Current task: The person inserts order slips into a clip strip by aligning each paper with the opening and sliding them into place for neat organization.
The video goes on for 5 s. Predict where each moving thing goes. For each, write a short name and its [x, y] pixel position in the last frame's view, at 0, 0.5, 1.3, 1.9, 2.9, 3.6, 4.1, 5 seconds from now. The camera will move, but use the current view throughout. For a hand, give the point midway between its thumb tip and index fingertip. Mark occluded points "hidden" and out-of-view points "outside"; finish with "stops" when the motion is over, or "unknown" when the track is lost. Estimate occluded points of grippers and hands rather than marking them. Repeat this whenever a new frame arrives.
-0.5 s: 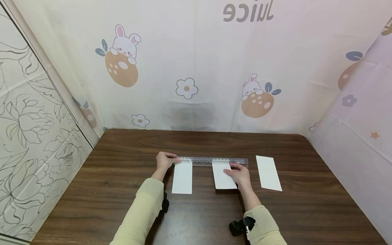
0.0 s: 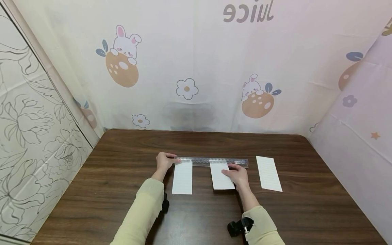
white paper order slip: [221, 175] [219, 174] [215, 174] [212, 174] [207, 174] [205, 174] stops
right hand: [231, 169] [229, 169] [225, 169] [222, 169] [217, 169] [215, 169] stops

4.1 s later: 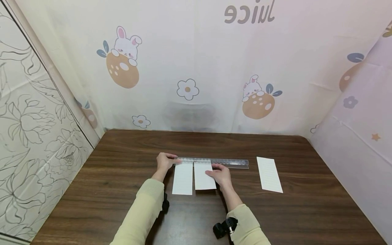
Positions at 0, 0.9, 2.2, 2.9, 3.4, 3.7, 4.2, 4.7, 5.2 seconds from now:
right hand: [214, 170] [214, 170] [231, 170] [264, 171] [278, 170] [281, 172] stops

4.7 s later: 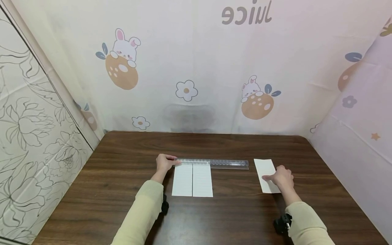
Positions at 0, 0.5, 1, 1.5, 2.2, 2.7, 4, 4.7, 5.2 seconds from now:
white paper order slip: [267, 176] [268, 176] [270, 174] [267, 174] [265, 175] [262, 177] [255, 181] [249, 178] [246, 177]
right hand: [278, 175] [281, 174] [285, 171] [284, 173] [281, 173] [277, 173] [268, 180] [262, 177] [259, 176]

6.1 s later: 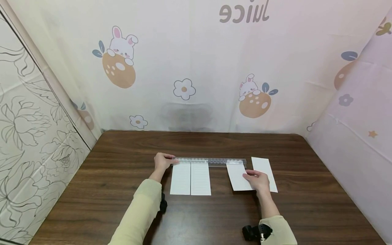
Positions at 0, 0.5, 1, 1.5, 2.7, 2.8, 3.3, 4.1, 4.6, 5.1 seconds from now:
white paper order slip: [239, 176] [237, 176] [234, 176] [232, 175] [226, 175] [226, 175] [224, 175] [222, 176] stops
right hand: [252, 175] [250, 175] [247, 175] [245, 175] [239, 175] [239, 175] [237, 175] [235, 175] stops

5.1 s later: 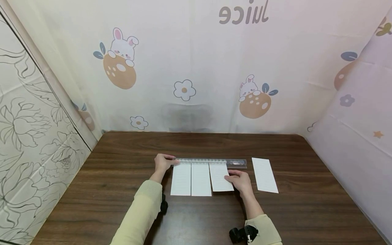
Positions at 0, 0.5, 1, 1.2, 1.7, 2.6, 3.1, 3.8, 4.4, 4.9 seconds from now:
right hand: [233, 176] [233, 176] [238, 174] [242, 173] [257, 170] [274, 172] stops

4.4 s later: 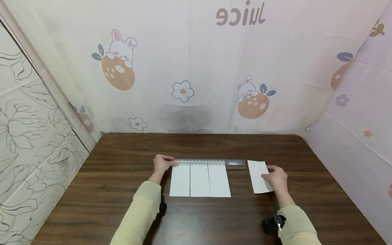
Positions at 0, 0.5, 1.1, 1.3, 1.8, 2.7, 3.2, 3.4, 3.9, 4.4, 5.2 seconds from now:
white paper order slip: [260, 176] [260, 177] [257, 179] [255, 179] [252, 178] [247, 177] [244, 177] [243, 177] [241, 176] stops
right hand: [273, 173] [272, 174] [269, 176] [267, 175] [264, 174] [258, 174] [256, 174] [255, 174] [252, 173] stops

